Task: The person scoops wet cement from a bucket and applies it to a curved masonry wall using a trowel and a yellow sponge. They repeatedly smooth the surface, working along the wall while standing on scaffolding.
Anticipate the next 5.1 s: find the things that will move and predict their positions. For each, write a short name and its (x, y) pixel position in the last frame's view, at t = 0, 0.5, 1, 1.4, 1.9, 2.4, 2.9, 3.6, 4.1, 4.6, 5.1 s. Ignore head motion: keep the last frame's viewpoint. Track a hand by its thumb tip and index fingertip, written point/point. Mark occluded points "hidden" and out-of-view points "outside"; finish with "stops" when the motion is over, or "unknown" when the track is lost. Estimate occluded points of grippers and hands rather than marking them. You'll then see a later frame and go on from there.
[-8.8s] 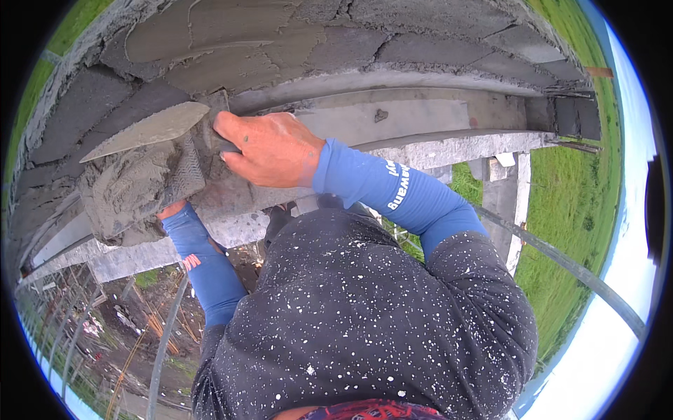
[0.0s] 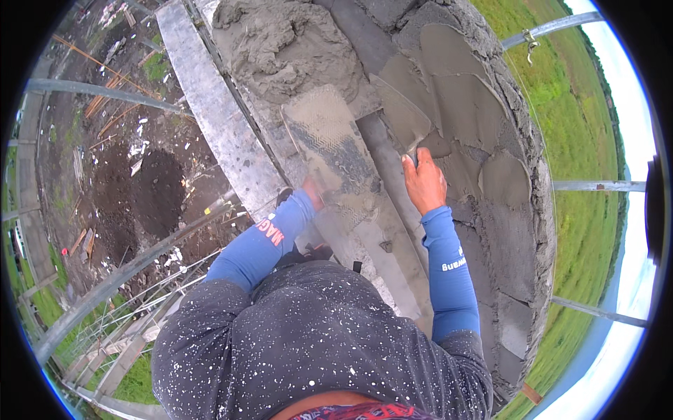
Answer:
pointed steel trowel with yellow handle: (404, 121) (328, 96) (331, 76) (381, 95) (415, 207) (361, 197) (473, 168) (463, 163) (503, 170) (520, 212) (432, 221)
right hand: (407, 160)/(419, 159) (329, 104)/(332, 108) (332, 89)/(338, 95) (391, 156)/(402, 148) (431, 234)/(442, 229) (381, 220)/(390, 214) (454, 202)/(459, 207) (457, 197)/(462, 206) (499, 200)/(495, 210) (505, 242)/(501, 252) (418, 257)/(426, 264)

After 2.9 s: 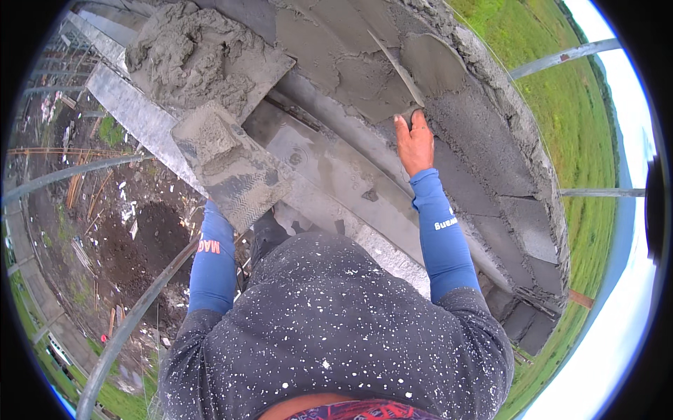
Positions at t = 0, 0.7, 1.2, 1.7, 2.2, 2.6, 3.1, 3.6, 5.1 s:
pointed steel trowel with yellow handle: (402, 76) (387, 74) (421, 55) (467, 93) (377, 143) (360, 130) (385, 157) (367, 167) (451, 161)
right hand: (398, 117)/(408, 120) (397, 109)/(410, 118) (432, 87)/(435, 101) (465, 131)/(468, 145) (379, 186)/(393, 190) (392, 160)/(407, 156) (401, 190)/(405, 174) (382, 189)/(387, 183) (452, 202)/(462, 196)

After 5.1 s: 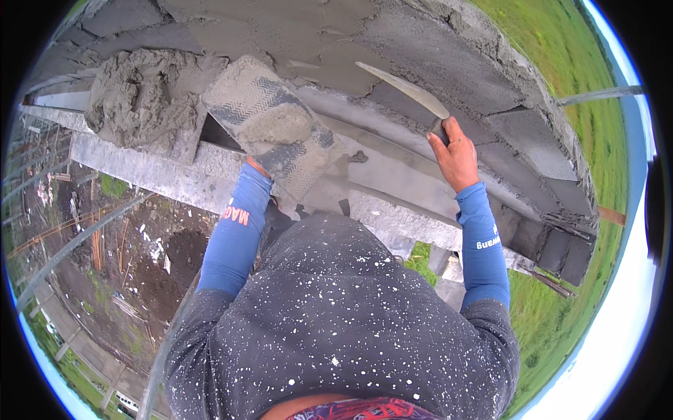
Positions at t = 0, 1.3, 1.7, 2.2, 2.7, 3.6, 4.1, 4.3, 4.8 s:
pointed steel trowel with yellow handle: (414, 94) (427, 25) (472, 63) (217, 74) (184, 65) (192, 77) (146, 82) (155, 90) (274, 103)
rectangular plastering float: (271, 126) (212, 157) (226, 145) (214, 134) (171, 229) (166, 206) (163, 140) (167, 110) (233, 104)
left hand: (253, 123)/(280, 106) (204, 161)/(219, 152) (217, 155)/(232, 142) (208, 144)/(218, 129) (166, 240)/(169, 219) (162, 216)/(165, 198) (161, 144)/(167, 129) (173, 104)/(177, 92) (206, 101)/(215, 86)
right hand: (431, 138)/(441, 129) (449, 65)/(455, 73) (484, 111)/(486, 113) (246, 96)/(260, 87) (203, 77)/(205, 70) (200, 98)/(209, 96) (159, 91)/(170, 87) (183, 111)/(195, 99) (319, 117)/(325, 100)

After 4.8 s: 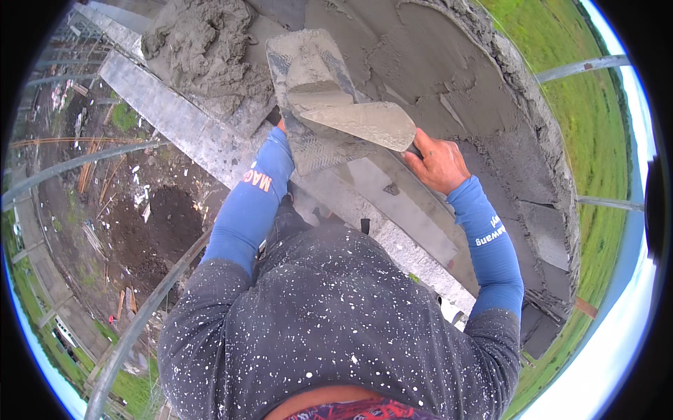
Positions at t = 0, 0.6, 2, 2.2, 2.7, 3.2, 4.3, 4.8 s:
pointed steel trowel with yellow handle: (370, 123) (366, 161) (514, 159) (523, 162) (429, 163) (499, 130) (421, 148) (400, 141)
rectangular plastering float: (318, 100) (319, 124) (348, 158) (370, 160) (322, 142) (336, 143) (378, 123) (265, 165)
left hand: (293, 85)/(306, 73) (308, 125)/(325, 121) (350, 148)/(371, 151) (374, 147)/(395, 151) (327, 139)/(349, 138) (344, 143)/(364, 143) (365, 113)/(388, 116) (257, 154)/(275, 144)
right hand: (406, 155)/(416, 143) (393, 179)/(400, 174) (518, 190)/(521, 195) (504, 200)/(507, 205) (436, 184)/(444, 181) (484, 168)/(491, 173) (433, 183)/(442, 178) (409, 168)/(416, 162)

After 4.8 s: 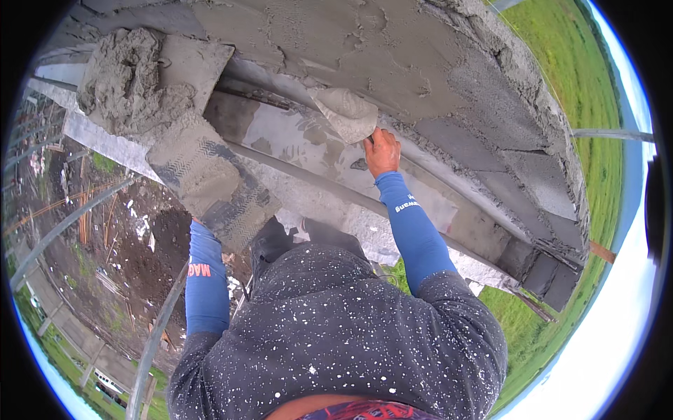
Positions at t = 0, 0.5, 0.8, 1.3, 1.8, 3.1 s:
pointed steel trowel with yellow handle: (347, 113) (359, 111) (362, 106) (368, 67) (395, 81) (332, 88)
rectangular plastering float: (210, 181) (196, 186) (202, 189) (208, 179) (208, 185) (297, 118)
left hand: (199, 173)/(215, 157) (180, 183)/(191, 164) (185, 184)/(195, 166) (190, 174)/(201, 156) (198, 178)/(208, 160) (293, 116)/(312, 101)
right hand: (365, 140)/(371, 131) (367, 138)/(377, 132) (373, 132)/(382, 121) (386, 102)/(400, 95) (405, 127)/(420, 122) (348, 139)/(363, 143)

